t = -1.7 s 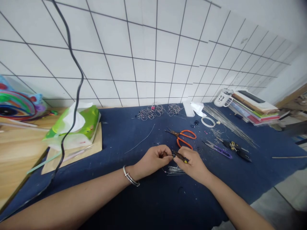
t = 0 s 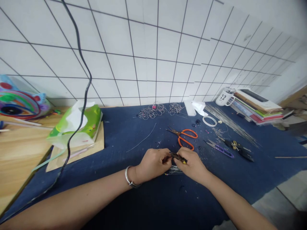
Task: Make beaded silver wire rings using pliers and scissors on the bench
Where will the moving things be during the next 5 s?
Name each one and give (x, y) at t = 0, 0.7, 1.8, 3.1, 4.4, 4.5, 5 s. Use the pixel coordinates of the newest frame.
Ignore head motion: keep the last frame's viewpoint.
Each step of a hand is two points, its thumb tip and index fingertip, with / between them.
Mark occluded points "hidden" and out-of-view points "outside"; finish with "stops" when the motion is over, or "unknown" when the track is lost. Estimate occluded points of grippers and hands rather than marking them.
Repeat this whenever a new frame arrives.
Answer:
yellow-handled pliers: (181, 159) (186, 154) stops
beaded silver wire ring: (168, 165) (167, 156) stops
left hand: (168, 158)/(168, 160) (171, 148)/(169, 151) (171, 150)/(169, 154) (171, 151)/(169, 154) (172, 151)/(170, 156) (172, 151)/(170, 155) (171, 149)/(171, 153)
right hand: (177, 160)/(180, 163) (186, 152)/(186, 152) stops

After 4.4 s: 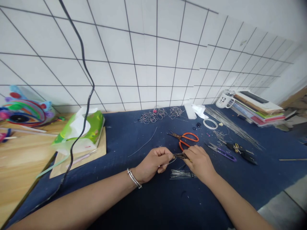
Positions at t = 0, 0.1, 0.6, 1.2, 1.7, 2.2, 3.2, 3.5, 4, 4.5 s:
yellow-handled pliers: (185, 157) (185, 156) (186, 156) (186, 156) (185, 156) (185, 157) (185, 156) (185, 157) (185, 159) (184, 164)
beaded silver wire ring: (167, 160) (167, 160) (166, 160) (166, 160) (166, 160) (166, 161) (168, 159) (167, 161) (167, 163) (165, 168)
left hand: (173, 156)/(171, 160) (172, 156)/(171, 160) (172, 153)/(172, 157) (172, 154)/(171, 157) (173, 155)/(171, 158) (173, 156)/(172, 159) (172, 152)/(171, 157) (173, 155)/(172, 159) (173, 159)/(172, 161) (173, 166)/(171, 167)
right hand: (184, 156)/(185, 156) (185, 156)/(185, 156) (185, 156)/(186, 154) (186, 156)/(186, 151) (186, 156)/(185, 152) (184, 157)/(185, 157) (185, 156)/(188, 156) (185, 156)/(187, 157) (185, 159)/(187, 159) (185, 161)/(188, 164)

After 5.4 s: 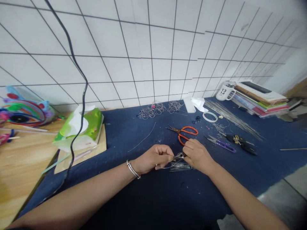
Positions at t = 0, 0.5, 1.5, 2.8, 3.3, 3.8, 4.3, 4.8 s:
yellow-handled pliers: (184, 157) (188, 149) (186, 150) (184, 150) (184, 151) (184, 150) (186, 149) (182, 151)
beaded silver wire ring: (165, 163) (170, 159) (169, 158) (169, 159) (170, 161) (171, 159) (169, 157) (164, 160)
left hand: (173, 158)/(172, 159) (170, 152)/(171, 154) (171, 151)/(172, 154) (172, 151)/(172, 153) (173, 154)/(172, 155) (173, 152)/(173, 153) (170, 150)/(173, 151) (169, 154)/(168, 156)
right hand: (184, 152)/(188, 156) (187, 149)/(190, 149) (190, 148)/(187, 147) (189, 147)/(188, 149) (188, 148)/(188, 151) (187, 149)/(189, 153) (189, 147)/(189, 148) (187, 149)/(187, 151)

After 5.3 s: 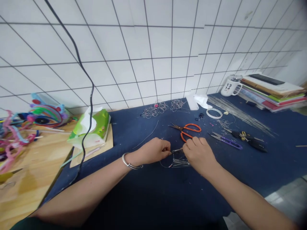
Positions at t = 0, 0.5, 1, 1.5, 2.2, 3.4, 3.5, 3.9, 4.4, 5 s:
yellow-handled pliers: (184, 150) (185, 152) (185, 153) (187, 151) (188, 146) (185, 149) (185, 149) (185, 150) (184, 152) (197, 140)
beaded silver wire ring: (166, 159) (169, 160) (170, 160) (171, 157) (171, 145) (167, 146) (167, 146) (167, 147) (167, 149) (169, 144)
left hand: (170, 153)/(169, 154) (169, 152)/(168, 157) (170, 154)/(168, 159) (172, 151)/(172, 153) (180, 152)/(177, 147) (173, 147)/(174, 149) (173, 147)/(174, 149) (172, 148)/(174, 151) (171, 150)/(173, 154) (173, 148)/(174, 150)
right hand: (188, 147)/(188, 150) (189, 149)/(189, 153) (190, 150)/(190, 153) (191, 149)/(191, 152) (184, 144)/(191, 147) (183, 149)/(189, 150) (184, 150)/(189, 151) (185, 151)/(189, 152) (185, 153)/(188, 154) (193, 139)/(199, 137)

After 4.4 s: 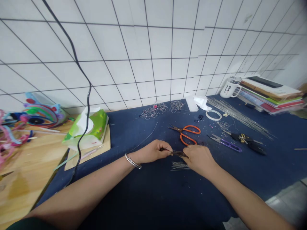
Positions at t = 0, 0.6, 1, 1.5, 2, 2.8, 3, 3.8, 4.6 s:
yellow-handled pliers: (184, 155) (196, 142) (201, 143) stops
beaded silver wire ring: (166, 151) (168, 147) (171, 149) (169, 138) (169, 138) (172, 141) (171, 140) (172, 144) (172, 146)
left hand: (170, 153)/(172, 157) (172, 151)/(173, 153) (171, 154)/(172, 156) (162, 134)/(166, 139) (163, 134)/(164, 140) (165, 136)/(169, 139) (165, 136)/(167, 140) (167, 139)/(170, 141) (168, 141)/(171, 143)
right hand: (184, 155)/(188, 156) (192, 141)/(199, 139) (175, 150)/(173, 147) (174, 137)/(171, 137) (176, 137)/(174, 136) (177, 139)/(175, 138) (177, 138)/(175, 139) (177, 139)/(176, 140) (177, 141)/(175, 142)

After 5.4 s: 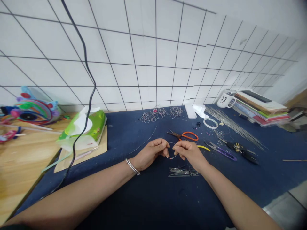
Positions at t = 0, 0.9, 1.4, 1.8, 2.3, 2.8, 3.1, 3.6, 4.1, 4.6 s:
beaded silver wire ring: (171, 151) (171, 154) (170, 155) (169, 156) (168, 149) (169, 153) (169, 154) (168, 155) stops
left hand: (167, 143)/(169, 147) (168, 146)/(169, 151) (169, 147)/(170, 151) (168, 147)/(169, 153) (165, 142)/(167, 146) (167, 145)/(169, 148) (168, 147)/(170, 150) (166, 147)/(168, 152) stops

